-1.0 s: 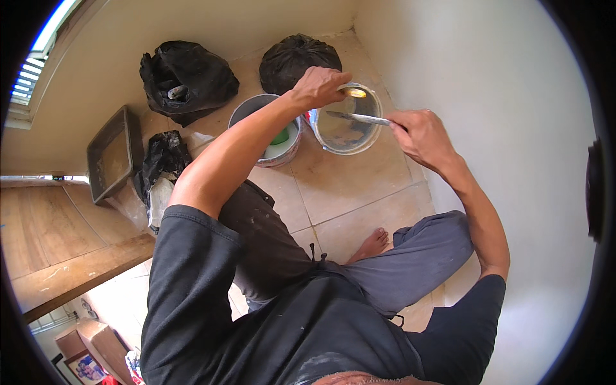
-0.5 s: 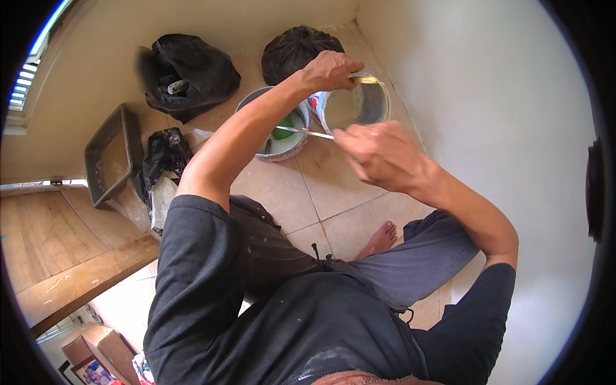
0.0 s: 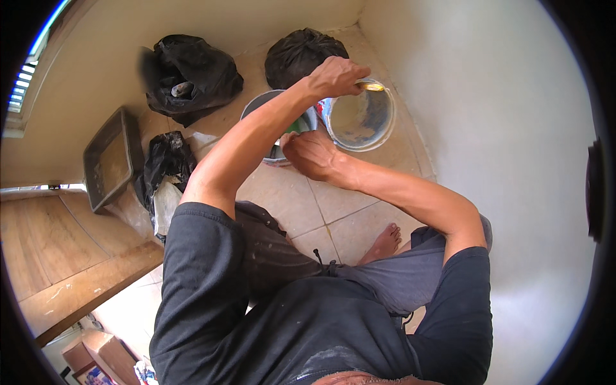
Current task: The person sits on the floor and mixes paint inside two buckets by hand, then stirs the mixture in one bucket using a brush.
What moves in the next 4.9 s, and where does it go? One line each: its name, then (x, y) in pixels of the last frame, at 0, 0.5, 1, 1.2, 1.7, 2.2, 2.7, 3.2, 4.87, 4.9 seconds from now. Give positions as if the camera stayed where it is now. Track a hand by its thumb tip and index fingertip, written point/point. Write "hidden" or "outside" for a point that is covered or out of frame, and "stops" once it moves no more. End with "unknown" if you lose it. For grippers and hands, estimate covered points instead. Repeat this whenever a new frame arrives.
white plastic paint bucket: (359, 116) (353, 110) stops
yellow-handled paintbrush: (368, 90) (358, 82) (346, 79) (340, 86) (341, 85) (366, 87) (360, 105) (366, 103) (318, 47) (318, 47)
left hand: (359, 88)/(357, 78) (351, 82)/(347, 72) (345, 82)/(340, 70) (341, 82)/(338, 69) (342, 81)/(341, 69) (360, 79)/(341, 73) (352, 72)/(342, 74) (352, 70)/(342, 72) (348, 75)/(340, 76) (348, 75)/(341, 76)
right hand: (295, 153)/(297, 148) (391, 104)/(397, 97) (378, 107)/(380, 96) (377, 106)/(379, 93) (336, 97)/(337, 93) (357, 87)/(357, 88) (364, 101)/(355, 101) (377, 94)/(372, 101) (339, 39)/(341, 43) (340, 38)/(342, 42)

